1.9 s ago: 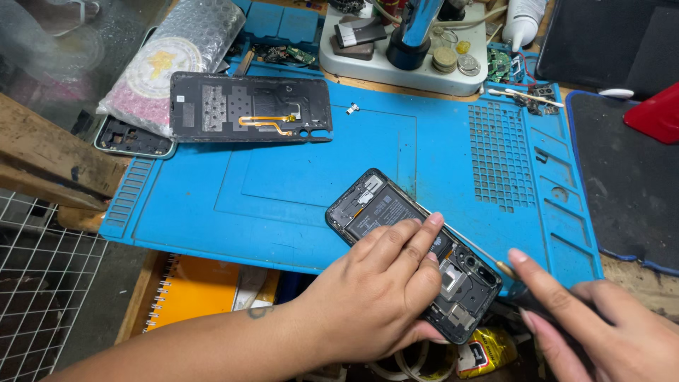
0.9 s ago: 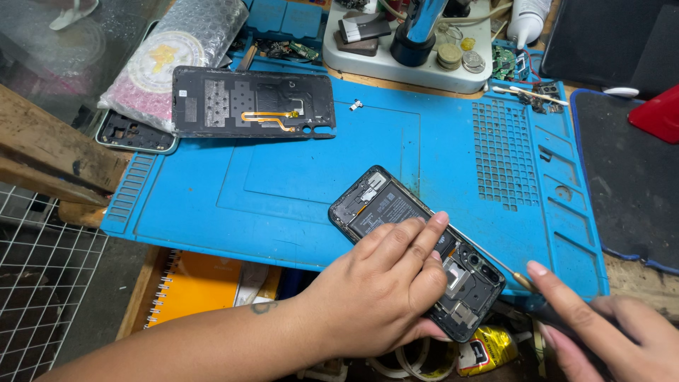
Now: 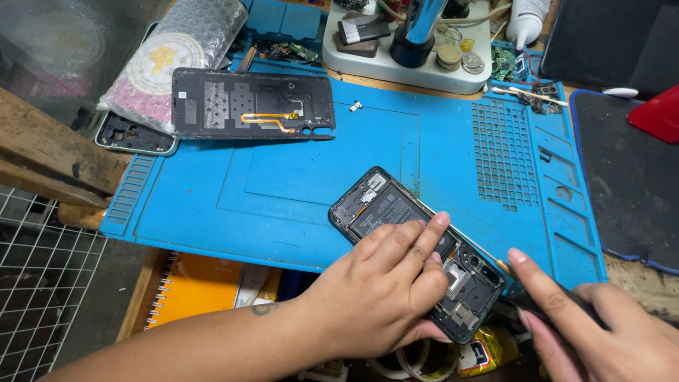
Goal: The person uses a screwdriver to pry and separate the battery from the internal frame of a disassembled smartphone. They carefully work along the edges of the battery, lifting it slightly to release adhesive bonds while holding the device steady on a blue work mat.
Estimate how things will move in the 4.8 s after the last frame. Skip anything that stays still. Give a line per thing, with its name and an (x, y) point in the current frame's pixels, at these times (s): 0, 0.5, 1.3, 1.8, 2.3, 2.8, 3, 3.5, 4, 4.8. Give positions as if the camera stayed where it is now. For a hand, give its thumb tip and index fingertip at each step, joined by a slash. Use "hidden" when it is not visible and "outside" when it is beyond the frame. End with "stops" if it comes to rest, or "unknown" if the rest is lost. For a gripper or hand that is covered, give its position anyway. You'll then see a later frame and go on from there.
black-handled electric screwdriver tool with thin shaft: (507, 270) (503, 265) (494, 252) (481, 240) (485, 241) (493, 251) stops
right hand: (535, 322)/(525, 271) (528, 314)/(521, 263) (520, 303)/(512, 252) (504, 289)/(499, 237) (508, 291)/(504, 242) (518, 303)/(511, 249) (522, 300)/(512, 248) (525, 306)/(514, 252) (518, 303)/(511, 250) (517, 302)/(511, 250)

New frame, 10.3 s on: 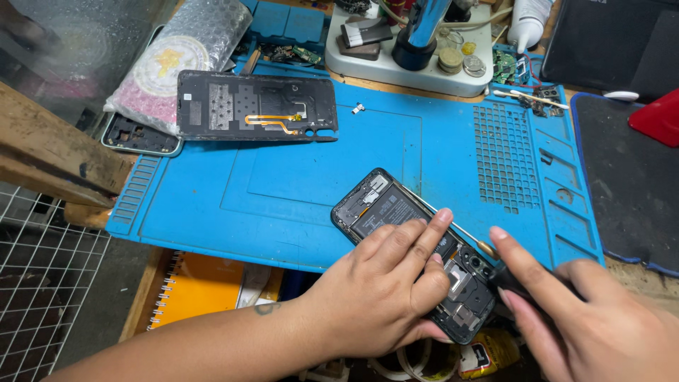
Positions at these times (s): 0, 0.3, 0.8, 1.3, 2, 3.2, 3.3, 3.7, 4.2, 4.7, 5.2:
black-handled electric screwdriver tool with thin shaft: (487, 249) (483, 246) (481, 245) (488, 252) (475, 238) (479, 239) (475, 240) (522, 265) (524, 328) (517, 337) (517, 338)
left hand: (449, 339)/(430, 272) (450, 338)/(431, 271) (450, 340)/(430, 272) (449, 339)/(430, 272) (450, 340)/(430, 270) (449, 341)/(431, 272) (448, 339)/(430, 272) (459, 331)/(453, 245) (428, 315)/(434, 295) (405, 330)/(397, 333) (410, 331)/(407, 325)
right hand: (512, 302)/(503, 246) (511, 300)/(500, 241) (501, 298)/(493, 239) (514, 306)/(507, 249) (496, 290)/(489, 232) (497, 293)/(490, 232) (494, 295)/(485, 232) (540, 308)/(543, 246) (557, 356)/(528, 312) (544, 350)/(559, 332) (539, 343)/(556, 355)

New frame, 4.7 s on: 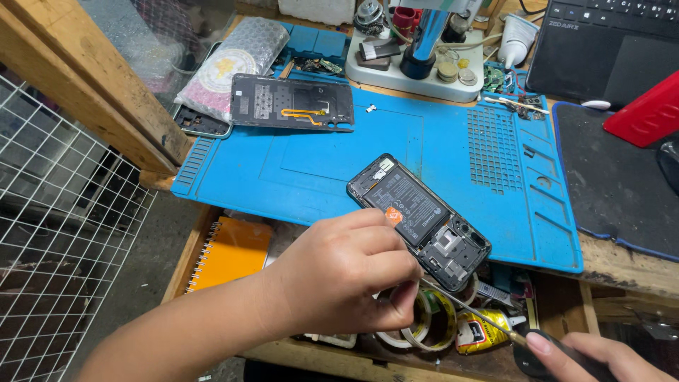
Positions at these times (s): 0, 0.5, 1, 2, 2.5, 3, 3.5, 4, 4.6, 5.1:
opened black smartphone with exposed battery: (418, 222) (418, 222) (418, 222) (418, 222) (418, 222) (418, 222) (417, 221) (443, 221) (406, 199) (414, 200)
black-handled electric screwdriver tool with thin shaft: (519, 340) (519, 339) (516, 349) (522, 356) (578, 340) (629, 336) (610, 327) (565, 307) (461, 278) (464, 289)
left hand: (404, 287)/(397, 284) (408, 286)/(406, 276) (399, 298)/(394, 287) (388, 321)/(389, 325) (360, 268)/(336, 265) (348, 233)/(332, 214) (382, 252)/(398, 168) (416, 224)/(421, 198) (388, 234)/(388, 177) (398, 240)/(402, 184)
right hand: (545, 352)/(560, 336) (539, 343)/(557, 357) (533, 356)/(552, 357) (552, 361)/(575, 336) (645, 349)/(577, 337) (640, 324)/(573, 344) (626, 308)/(556, 336) (554, 328)/(572, 283) (476, 320)/(474, 281) (477, 324)/(477, 287)

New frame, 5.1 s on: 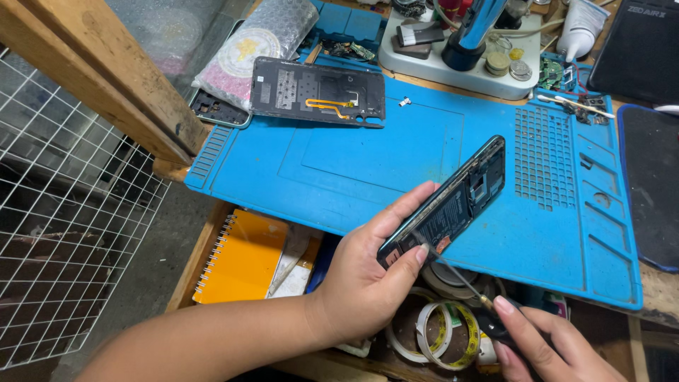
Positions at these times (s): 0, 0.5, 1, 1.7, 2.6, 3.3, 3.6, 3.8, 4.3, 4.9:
black-handled electric screwdriver tool with thin shaft: (487, 302) (493, 301) (498, 297) (496, 292) (499, 290) (482, 309) stops
right hand: (498, 341)/(503, 303) (502, 342)/(509, 304) (507, 339)/(511, 299) (506, 335)/(511, 293) (510, 329)/(514, 290) (494, 347)/(498, 311) (489, 343)/(494, 308) (494, 345)/(498, 307) (491, 343)/(497, 309) (498, 347)/(499, 310)

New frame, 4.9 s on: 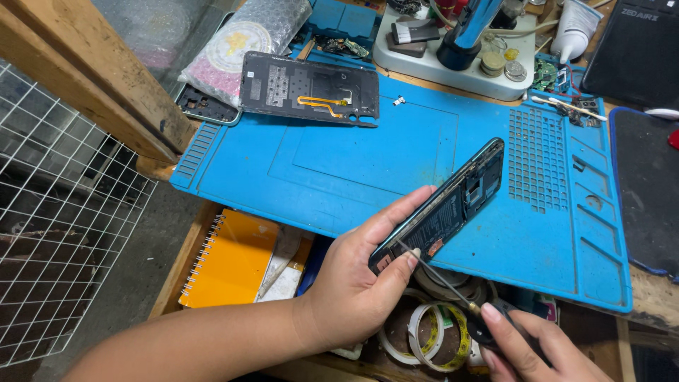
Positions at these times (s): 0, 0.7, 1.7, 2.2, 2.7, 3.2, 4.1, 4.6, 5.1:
opened black smartphone with exposed battery: (440, 213) (437, 214) (433, 215) stops
black-handled electric screwdriver tool with thin shaft: (474, 309) (504, 285) (505, 277) (501, 278) (499, 276) (500, 276) (505, 274) (507, 275) (499, 280)
left hand: (413, 258)/(428, 191) (412, 259)/(426, 193) (408, 261)/(419, 195) stops
right hand: (488, 346)/(490, 310) (520, 334)/(518, 287) (518, 318)/(522, 277) (513, 322)/(517, 277) (512, 322)/(514, 276) (512, 321)/(515, 274) (516, 320)/(522, 275) (518, 321)/(524, 276) (512, 325)/(513, 279)

